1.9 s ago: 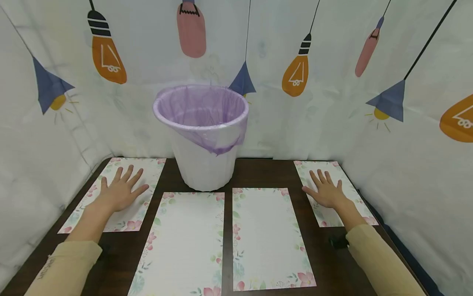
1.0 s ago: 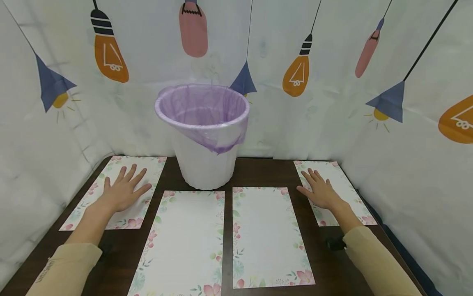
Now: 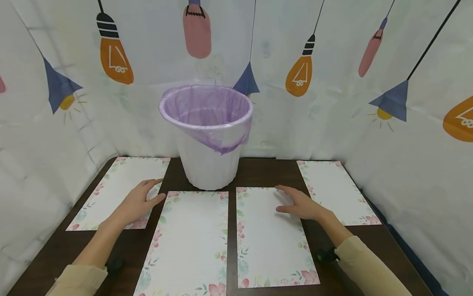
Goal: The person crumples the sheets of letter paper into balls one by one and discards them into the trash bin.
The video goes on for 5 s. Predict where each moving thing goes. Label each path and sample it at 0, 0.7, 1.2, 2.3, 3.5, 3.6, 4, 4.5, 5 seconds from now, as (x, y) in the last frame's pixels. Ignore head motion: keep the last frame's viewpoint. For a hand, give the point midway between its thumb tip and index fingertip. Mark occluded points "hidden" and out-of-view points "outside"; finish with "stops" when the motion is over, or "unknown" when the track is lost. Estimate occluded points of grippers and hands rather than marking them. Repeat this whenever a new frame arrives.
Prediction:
floral-bordered letter paper: (273, 234) (273, 234) (273, 234) (271, 228) (267, 228) (267, 228) (270, 234) (272, 232) (269, 221)
left hand: (154, 188) (175, 201) (200, 215) (212, 218) (208, 227) (207, 227) (205, 224) (208, 226) (209, 225)
right hand: (270, 199) (263, 206) (265, 204) (274, 199) (283, 188) (285, 192) (288, 199) (292, 196) (296, 195)

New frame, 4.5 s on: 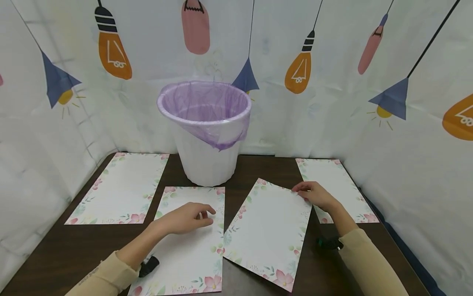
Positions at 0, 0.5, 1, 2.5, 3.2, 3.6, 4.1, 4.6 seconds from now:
floral-bordered letter paper: (270, 229) (267, 218) (275, 204) (263, 211) (257, 213) (254, 213) (252, 214) (248, 221)
left hand: (206, 222) (206, 221) (207, 219) (216, 202) (213, 201) (213, 197) (218, 197) (223, 200)
right hand: (290, 193) (294, 192) (307, 187) (298, 194) (286, 195) (281, 193) (274, 189) (258, 199)

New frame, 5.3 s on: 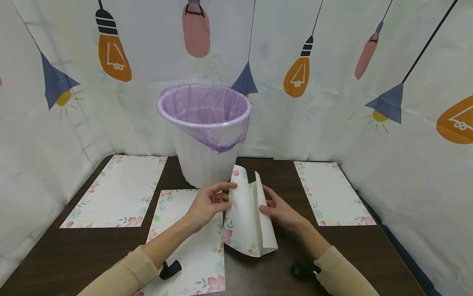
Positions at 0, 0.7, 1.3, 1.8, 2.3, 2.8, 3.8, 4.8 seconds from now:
floral-bordered letter paper: (248, 217) (245, 208) (246, 205) (248, 205) (243, 206) (238, 207) (240, 210) (247, 205)
left hand: (227, 198) (211, 185) (214, 186) (226, 200) (226, 198) (225, 196) (216, 187) (226, 195)
right hand: (252, 197) (260, 182) (252, 190) (249, 188) (247, 188) (247, 183) (244, 186) (247, 187)

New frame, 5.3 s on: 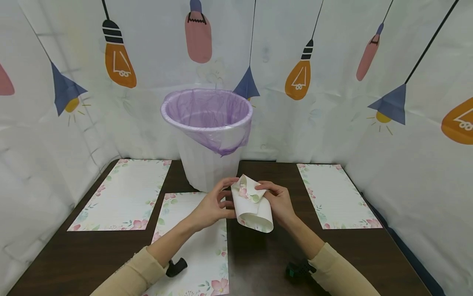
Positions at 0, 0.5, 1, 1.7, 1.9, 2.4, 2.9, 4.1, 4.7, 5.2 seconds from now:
floral-bordered letter paper: (252, 205) (252, 205) (251, 205) (251, 204) (249, 201) (246, 198) (245, 201) (244, 197) stops
left hand: (232, 198) (230, 198) (228, 196) (229, 201) (226, 197) (223, 184) (224, 190) (234, 195) (232, 188) (235, 190)
right hand: (251, 191) (249, 193) (253, 188) (252, 189) (251, 192) (243, 198) (246, 195) stops

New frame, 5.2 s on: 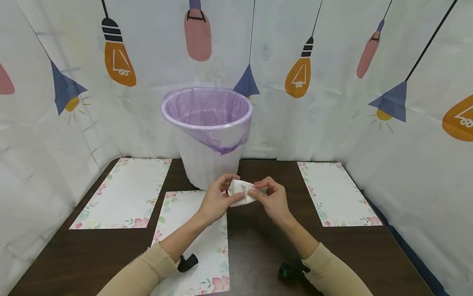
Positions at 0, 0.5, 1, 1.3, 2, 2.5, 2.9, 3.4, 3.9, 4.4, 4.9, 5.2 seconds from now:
left hand: (235, 188) (228, 185) (228, 185) (226, 182) (229, 183) (232, 184) (232, 186) (235, 185) (234, 180) (234, 187) stops

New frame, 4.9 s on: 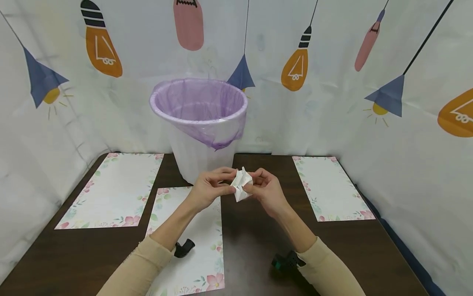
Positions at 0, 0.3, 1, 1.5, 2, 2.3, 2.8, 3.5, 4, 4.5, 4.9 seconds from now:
left hand: (229, 183) (231, 184) (227, 186) (227, 183) (231, 189) (234, 188) (233, 191) (231, 193) (232, 193) (231, 189) (232, 187)

